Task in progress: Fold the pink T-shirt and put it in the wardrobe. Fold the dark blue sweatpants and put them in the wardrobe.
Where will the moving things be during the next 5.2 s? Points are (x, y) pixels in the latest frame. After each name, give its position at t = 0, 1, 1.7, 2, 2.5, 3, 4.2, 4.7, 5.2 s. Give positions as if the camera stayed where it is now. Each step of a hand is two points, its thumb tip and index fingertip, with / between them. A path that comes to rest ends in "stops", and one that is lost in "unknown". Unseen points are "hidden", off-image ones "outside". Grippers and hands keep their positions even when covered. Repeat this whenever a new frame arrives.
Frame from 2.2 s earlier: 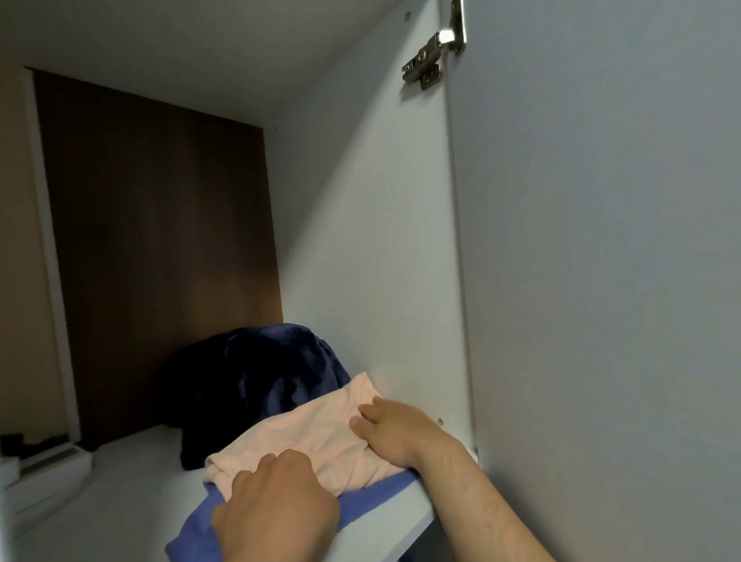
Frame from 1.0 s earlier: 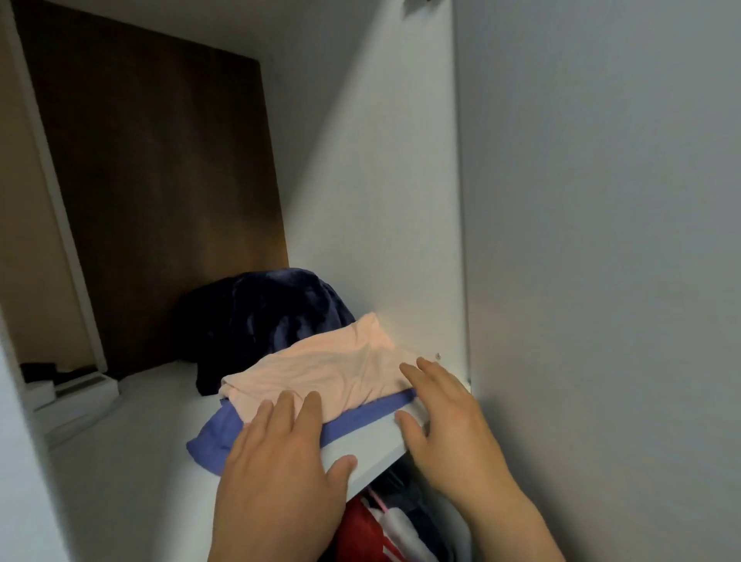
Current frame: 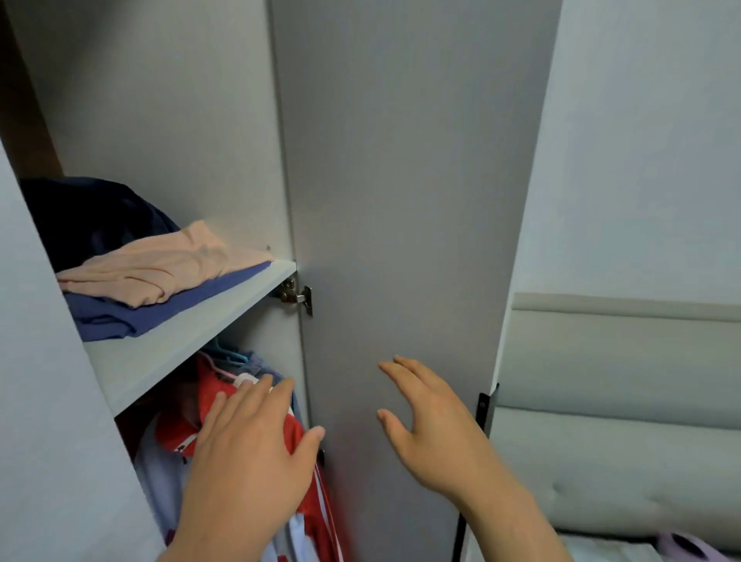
left hand: (321, 421)/(291, 371) (625, 511)/(608, 452) outside outside unknown
right hand: (379, 408)/(377, 354) outside outside unknown

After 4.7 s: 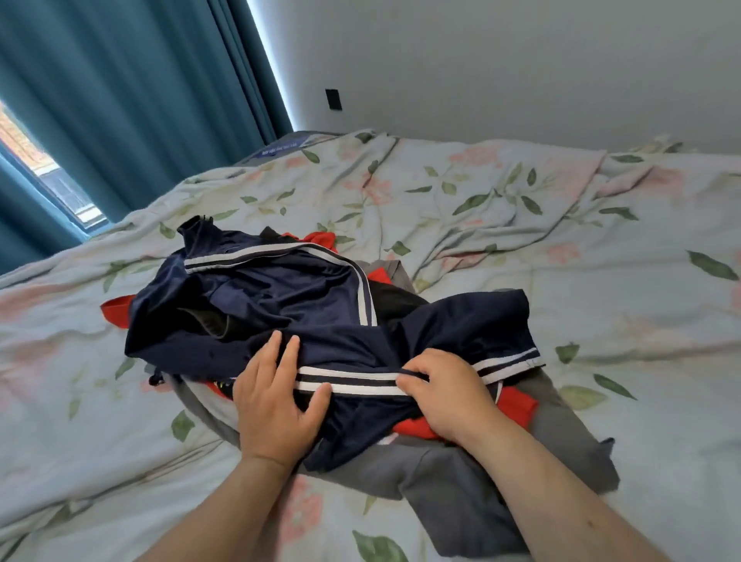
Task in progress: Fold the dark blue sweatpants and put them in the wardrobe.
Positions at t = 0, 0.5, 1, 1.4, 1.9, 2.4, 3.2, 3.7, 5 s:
dark blue sweatpants with white stripes: (318, 324) (299, 347) (150, 509) outside outside hidden hidden hidden hidden
left hand: (322, 379)/(293, 342) (304, 438)/(316, 418) outside outside outside/(294, 538) unknown
right hand: (395, 375)/(402, 389) (407, 513)/outside outside outside unknown

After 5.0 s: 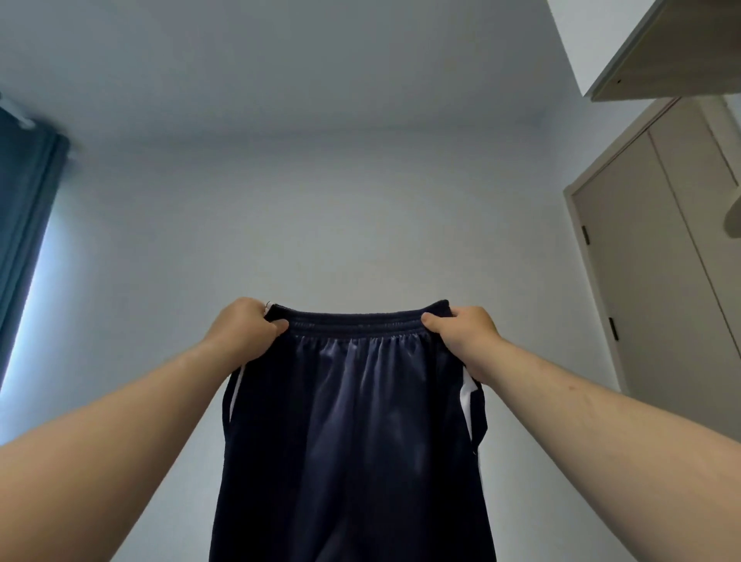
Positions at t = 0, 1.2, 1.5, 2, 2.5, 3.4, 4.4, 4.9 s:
dark blue sweatpants with white stripes: (353, 446) (369, 481) (332, 512) outside outside outside outside outside
left hand: (282, 324)/(266, 336) (357, 437)/(365, 434) (324, 404)/(327, 396) outside outside outside outside unknown
right hand: (423, 321)/(429, 333) (399, 350)/(372, 371) (345, 451)/(344, 464) (377, 451)/(363, 417) (409, 499)/(404, 469) outside outside outside

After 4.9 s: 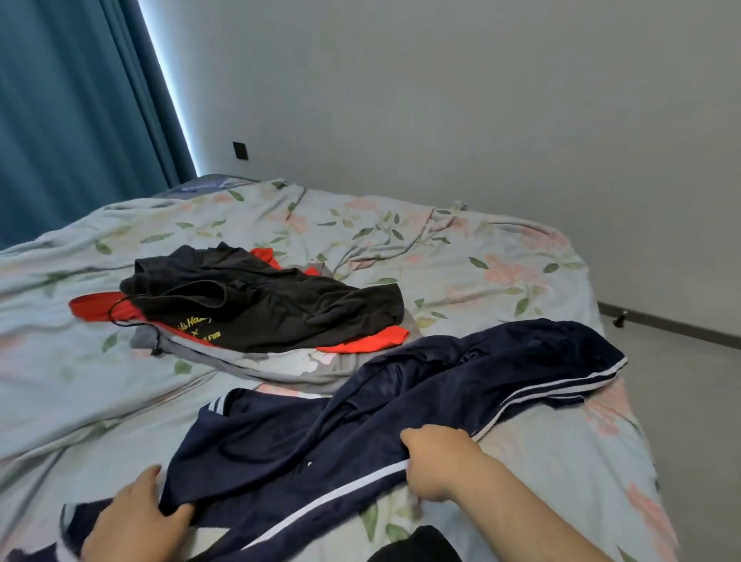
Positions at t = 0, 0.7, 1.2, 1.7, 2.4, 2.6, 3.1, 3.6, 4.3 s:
dark blue sweatpants with white stripes: (359, 435) (336, 441) (322, 438) (314, 438) (292, 460) (296, 462) (281, 459) (302, 464) (304, 457)
left hand: (192, 506)/(160, 480) (94, 505)/(103, 492) (66, 415)/(68, 402) outside outside outside outside outside outside
right hand: (419, 461)/(413, 455) (310, 501)/(314, 472) (316, 490)/(312, 463) (305, 496)/(310, 452) outside/(251, 523) outside/(236, 545) (290, 535)/(273, 525) (318, 553)/(297, 544) (325, 469)/(318, 471)

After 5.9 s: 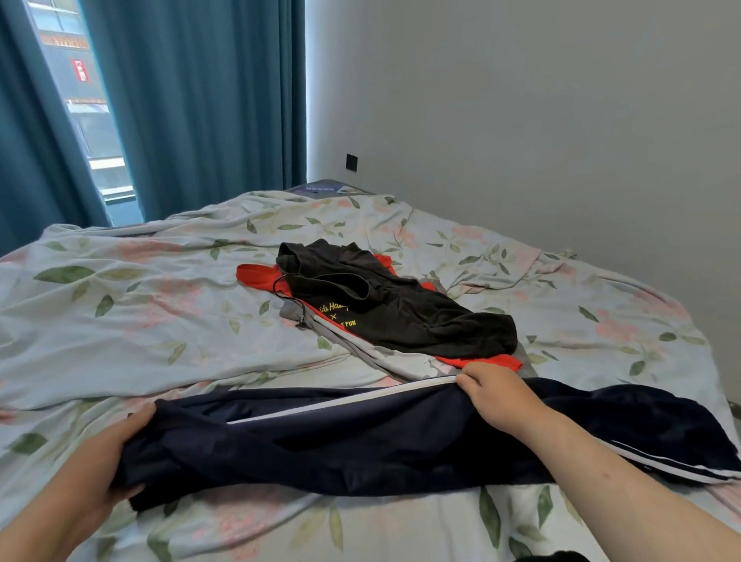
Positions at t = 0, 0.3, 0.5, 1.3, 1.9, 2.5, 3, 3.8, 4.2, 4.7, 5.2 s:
dark blue sweatpants with white stripes: (423, 440) (420, 437) (410, 443) (418, 421) (432, 423) (439, 433) (501, 433) (533, 442) (551, 449) (536, 447) (549, 428)
left hand: (147, 409)/(161, 416) (183, 452)/(189, 438) (185, 438)/(195, 429) (176, 375)/(175, 368) (139, 399)/(158, 379) (189, 435)/(187, 435) (366, 457)/(380, 412) (425, 452)/(447, 455) (439, 401)/(459, 414) (371, 411)/(377, 403) (469, 428)/(446, 384)
right hand: (458, 374)/(465, 395) (451, 367)/(447, 371) (442, 375)/(443, 384) (507, 379)/(493, 377) (517, 431)/(509, 431) (421, 463)/(409, 445) (401, 429)/(375, 429) (445, 462)/(423, 439) (447, 456)/(433, 444) (482, 475)/(460, 442) (650, 403)/(635, 386)

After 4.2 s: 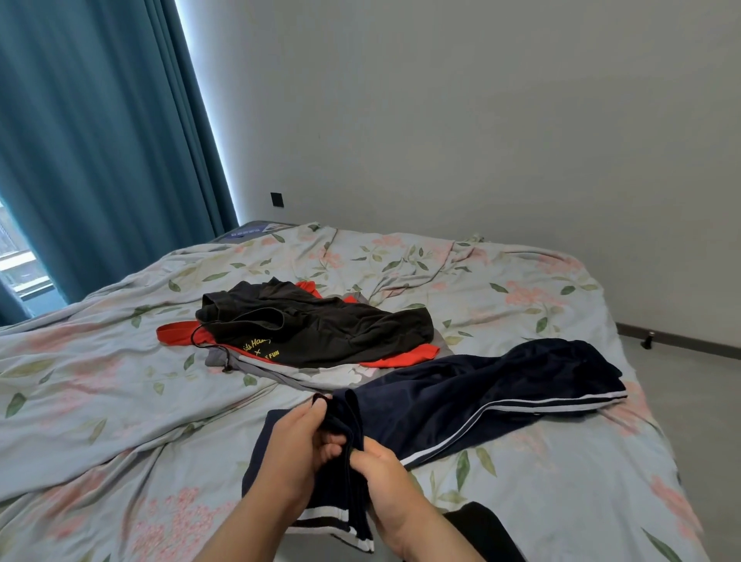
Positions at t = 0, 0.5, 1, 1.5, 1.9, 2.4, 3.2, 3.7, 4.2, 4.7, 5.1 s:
dark blue sweatpants with white stripes: (423, 417) (427, 419) (450, 400) (483, 396) (474, 411) (460, 457) (472, 468) (491, 459) (538, 472) (631, 413) (518, 454)
left hand: (325, 404)/(344, 410) (281, 430)/(285, 422) (385, 420)/(361, 386) (396, 404)/(390, 393) (381, 418)/(366, 417) (352, 431)/(342, 443) (347, 439)/(342, 454) (605, 424)/(625, 433) (583, 412)/(575, 414) (613, 321)/(648, 328) (405, 392)/(417, 398)
right hand: (335, 450)/(317, 443) (377, 458)/(351, 434) (523, 354)/(513, 343) (595, 359)/(598, 366) (587, 387)/(583, 389) (598, 471)/(601, 484) (616, 488)/(610, 485) (613, 435)/(597, 419) (626, 420)/(585, 413) (720, 391)/(685, 360) (553, 441)/(537, 411)

